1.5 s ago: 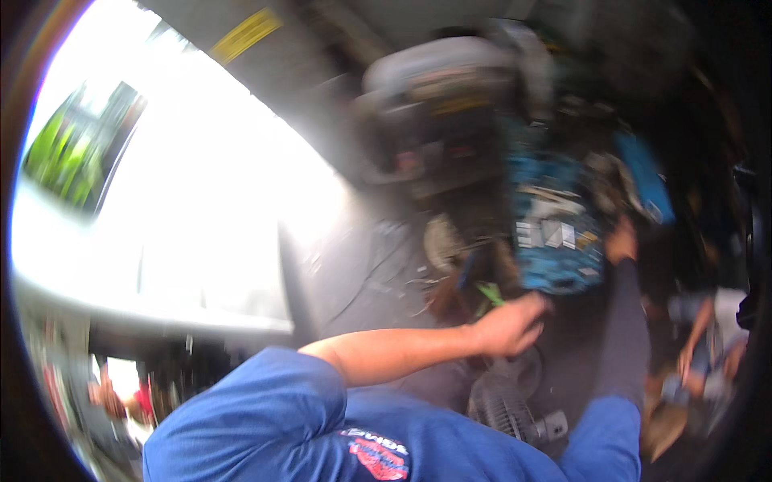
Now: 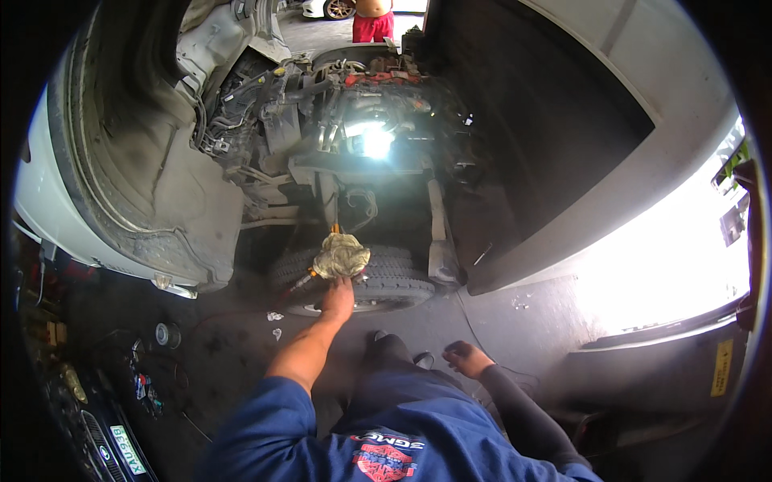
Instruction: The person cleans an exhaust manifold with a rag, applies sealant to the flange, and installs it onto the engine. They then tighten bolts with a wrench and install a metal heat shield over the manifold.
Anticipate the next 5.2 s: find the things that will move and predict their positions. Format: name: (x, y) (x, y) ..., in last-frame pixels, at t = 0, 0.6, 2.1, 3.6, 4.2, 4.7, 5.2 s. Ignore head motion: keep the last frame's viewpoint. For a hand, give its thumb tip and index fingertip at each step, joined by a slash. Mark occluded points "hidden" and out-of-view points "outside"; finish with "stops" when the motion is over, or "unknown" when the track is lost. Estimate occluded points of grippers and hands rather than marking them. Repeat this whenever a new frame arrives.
ratchet wrench with extension bar: (362, 278) (374, 279) (535, 403) outside (421, 421) (433, 356) hidden
left hand: (346, 290)/(345, 280) (365, 292)/(354, 279) (452, 292)/(448, 282) outside outside outside outside
right hand: (443, 354)/(447, 352) (373, 278)/(372, 283) (538, 410)/(534, 409) outside/(411, 478) (420, 423)/(416, 410) (435, 352)/(430, 338) (456, 301)/(463, 295)

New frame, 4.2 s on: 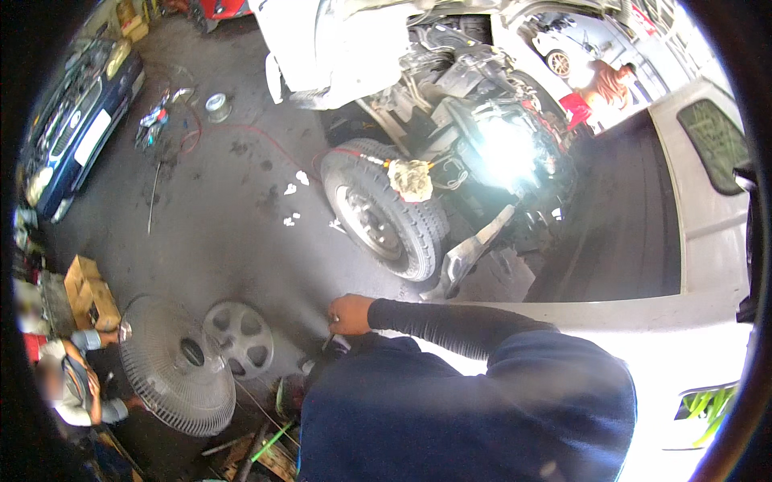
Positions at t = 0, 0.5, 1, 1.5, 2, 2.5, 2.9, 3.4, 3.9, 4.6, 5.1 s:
ratchet wrench with extension bar: (332, 333) (390, 305) hidden hidden hidden hidden (330, 285) (294, 302) (365, 242) (472, 181) (541, 132)
left hand: (243, 441)/(239, 440) (258, 450)/(262, 448) (270, 445)/(259, 437) outside outside outside outside (205, 449)/(203, 449) (256, 300)/(267, 311) (430, 154)/(408, 172) (478, 115)/(467, 115)
right hand: (332, 331)/(338, 321) (396, 302)/(402, 290) (436, 298)/(444, 300) (378, 267)/(388, 269) (350, 280)/(359, 280) (335, 276)/(343, 275) (328, 281)/(335, 283) (293, 306)/(300, 295) (360, 255)/(363, 249) (474, 173)/(475, 176) (528, 127)/(529, 132)

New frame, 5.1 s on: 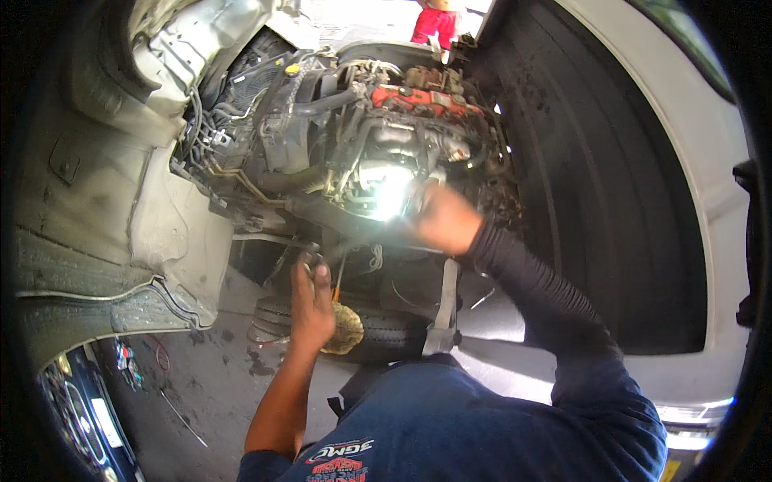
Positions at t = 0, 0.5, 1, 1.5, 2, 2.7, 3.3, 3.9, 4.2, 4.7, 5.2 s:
ratchet wrench with extension bar: (416, 202) (420, 89) (418, 83) (421, 79) (423, 74) (426, 74) (427, 69) (433, 68) (434, 70) (432, 69) (415, 87)
left hand: (319, 273)/(312, 261) (336, 317)/(319, 309) (343, 328)/(326, 317) stops
right hand: (393, 222)/(400, 214) (418, 78)/(424, 75) (420, 75)/(415, 77) (411, 77)/(419, 78) (412, 74)/(419, 76) (418, 73)/(420, 75) (423, 57)/(417, 67) (434, 63)/(421, 66) (436, 65)/(422, 69) (436, 65)/(422, 67) (410, 70)/(409, 74)

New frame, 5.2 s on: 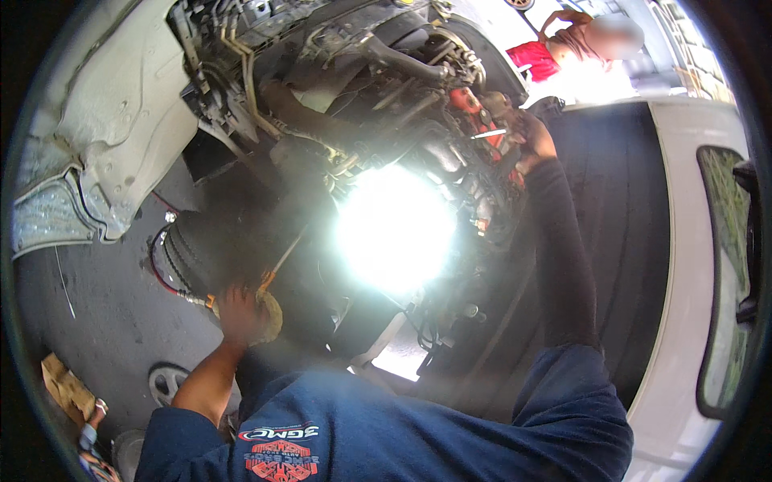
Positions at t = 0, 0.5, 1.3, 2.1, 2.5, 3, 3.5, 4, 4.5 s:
ratchet wrench with extension bar: (507, 131) (515, 131) (520, 132) (519, 134) (512, 127) (522, 128) (518, 142) stops
left hand: (262, 307)/(249, 287) (258, 307)/(244, 287) (383, 276)/(394, 240) (553, 247)/(551, 234) (500, 206)/(496, 191) (481, 139)/(481, 128) (487, 135)/(486, 121) (489, 141)/(494, 128) (487, 140)/(489, 127)
right hand: (518, 113)/(514, 114) (517, 122)/(512, 125) (513, 120)/(512, 122) (509, 128)/(505, 120) (506, 135)/(508, 117) (514, 111)/(511, 110) (530, 108)/(517, 120) stops

